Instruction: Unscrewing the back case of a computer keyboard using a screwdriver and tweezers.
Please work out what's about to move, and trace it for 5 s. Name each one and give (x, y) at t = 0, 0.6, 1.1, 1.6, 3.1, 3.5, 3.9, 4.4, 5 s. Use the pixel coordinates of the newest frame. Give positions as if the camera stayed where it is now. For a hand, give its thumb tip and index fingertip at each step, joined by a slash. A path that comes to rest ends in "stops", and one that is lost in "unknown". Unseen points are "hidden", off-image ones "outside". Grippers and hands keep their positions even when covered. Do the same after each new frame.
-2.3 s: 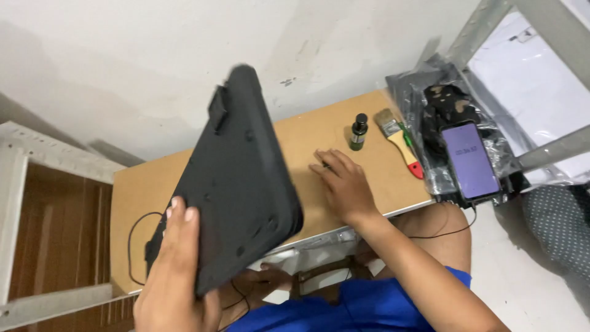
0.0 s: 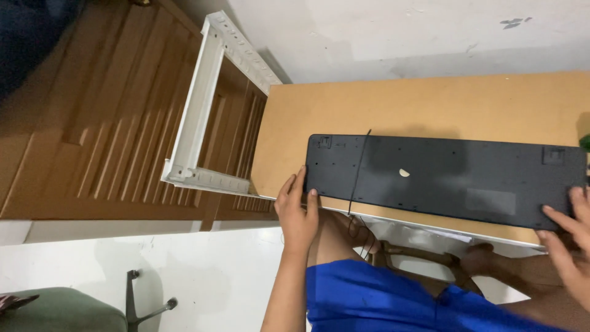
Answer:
black computer keyboard: (442, 181) (431, 176) (428, 136) (407, 147) (418, 132) (409, 169) (408, 170) (402, 167) (397, 170)
oblong black keycap: hidden hidden (373, 176) (373, 176) outside outside stops
left hand: (312, 192)/(307, 173) (320, 199)/(310, 175) (283, 151)/(276, 133) (290, 160)/(285, 145) (288, 137)/(286, 124) (303, 192)/(300, 178) (331, 194)/(324, 173) (346, 192)/(340, 173) (350, 201)/(338, 175)

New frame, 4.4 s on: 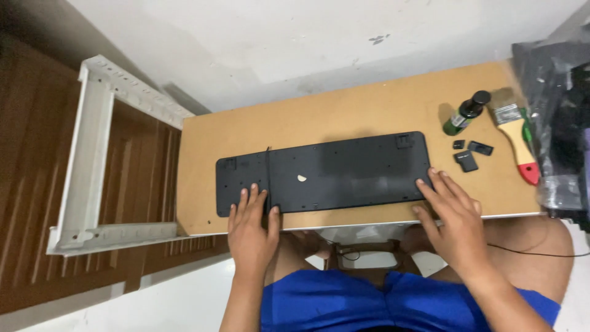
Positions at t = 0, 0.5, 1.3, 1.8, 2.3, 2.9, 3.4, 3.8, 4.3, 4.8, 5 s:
green-handled screwdriver: (526, 127) (526, 127) (583, 122) (415, 225) hidden hidden hidden hidden hidden hidden hidden
left hand: (273, 210)/(265, 193) (280, 218)/(265, 195) (279, 220)/(267, 197) (424, 231)/(431, 213) (475, 177)/(501, 158) (481, 202)/(498, 190) (492, 208)/(482, 194) (460, 215)/(491, 195) (455, 197)/(458, 203) (448, 205)/(448, 209) (459, 210)/(468, 201)
right hand: (416, 210)/(418, 184) (486, 182)/(483, 169) (581, 149)/(577, 137) (417, 241)/(409, 226) (442, 191)/(450, 193) (441, 203)/(456, 205) (442, 207)/(448, 204) (452, 202)/(449, 210) (444, 206)/(452, 211) (435, 210)/(449, 213) (441, 206)/(449, 209)

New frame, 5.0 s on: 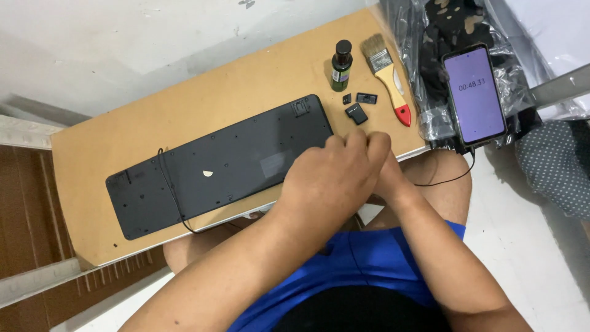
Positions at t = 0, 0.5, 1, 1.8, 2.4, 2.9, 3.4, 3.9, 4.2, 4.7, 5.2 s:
green-handled screwdriver: hidden hidden hidden hidden hidden (333, 81) (328, 85) (304, 84) (302, 84) hidden hidden
left hand: (347, 167)/(352, 156) (348, 159)/(353, 150) (343, 157)/(347, 149) (327, 128)/(333, 127) (295, 110)/(312, 113) (276, 110)/(271, 79) (261, 198)/(250, 164) (249, 203)/(240, 173) (248, 204)/(240, 174) (266, 98)/(279, 89) (281, 88)/(294, 93)
right hand: (350, 163)/(358, 164) (353, 158)/(355, 158) (359, 159)/(354, 159) (353, 149)/(347, 149) (324, 122)/(320, 121) (318, 102)/(314, 98) (316, 103)/(312, 99) (294, 101)/(288, 97) (291, 102)/(285, 98) (309, 103)/(311, 110) (306, 106)/(306, 111)

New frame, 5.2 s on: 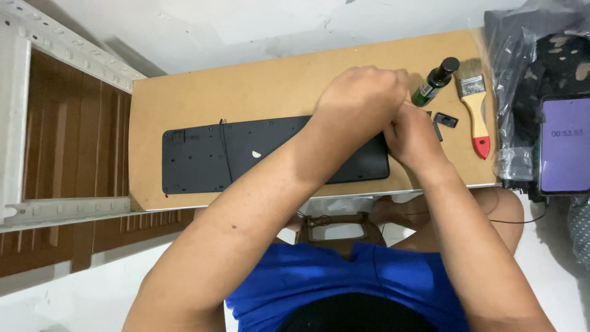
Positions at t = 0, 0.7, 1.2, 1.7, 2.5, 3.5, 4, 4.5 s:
green-handled screwdriver: hidden hidden hidden hidden hidden (394, 89) (369, 167) (281, 161)
left hand: (371, 88)/(385, 97) (398, 89)/(400, 68) (384, 82)/(386, 93) (380, 80)/(378, 93) (378, 80)/(379, 94) (380, 66)/(344, 94) (232, 195)/(225, 177) (249, 191)/(233, 173)
right hand: (384, 112)/(381, 117) (396, 104)/(404, 114) (389, 100)/(387, 95) (385, 103)/(386, 110) (379, 100)/(383, 97) (383, 104)/(381, 101) (344, 178)/(342, 175) (271, 176)/(269, 172)

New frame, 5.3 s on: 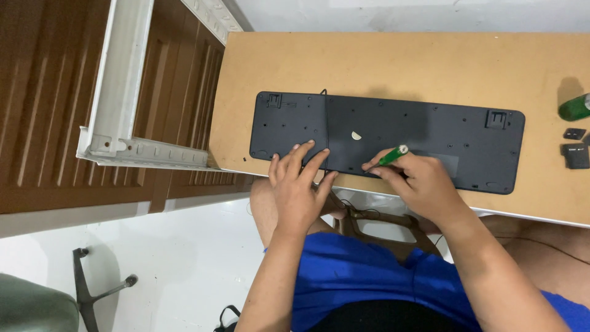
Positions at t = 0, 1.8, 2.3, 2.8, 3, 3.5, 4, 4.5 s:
green-handled screwdriver: (388, 158) (373, 175) (385, 179) (377, 186) (386, 182) hidden hidden hidden
left hand: (337, 174)/(327, 152) (386, 179)/(377, 173) (373, 184)/(387, 157) (391, 189)/(389, 180) (407, 184)/(385, 180) (359, 177)/(368, 178) (349, 174)/(339, 185) (350, 177)/(351, 178)

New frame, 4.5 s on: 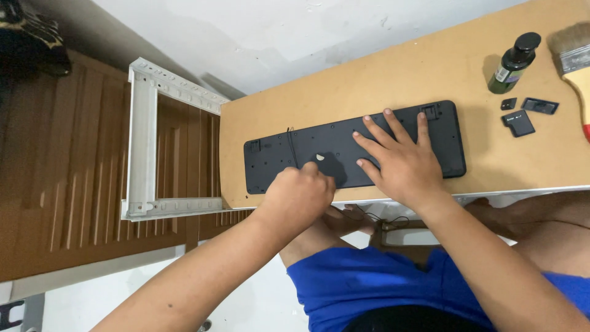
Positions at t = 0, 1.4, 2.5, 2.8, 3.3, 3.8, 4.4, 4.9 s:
green-handled screwdriver: hidden hidden hidden (316, 183) (315, 183) (331, 189) (333, 189) (323, 187)
left hand: (309, 190)/(310, 191) (298, 192)/(305, 186) (307, 181)/(308, 174) (291, 186)/(304, 174) (300, 195)/(299, 170) (327, 191)/(314, 187) (318, 192)/(314, 185) (323, 181)/(315, 182)
right hand: (361, 161)/(355, 137) (361, 160)/(356, 137) (334, 190)/(337, 185) (334, 189)/(336, 185) (332, 189)/(333, 186) (342, 189)/(339, 183) (338, 190)/(339, 183) (337, 185)/(338, 184)

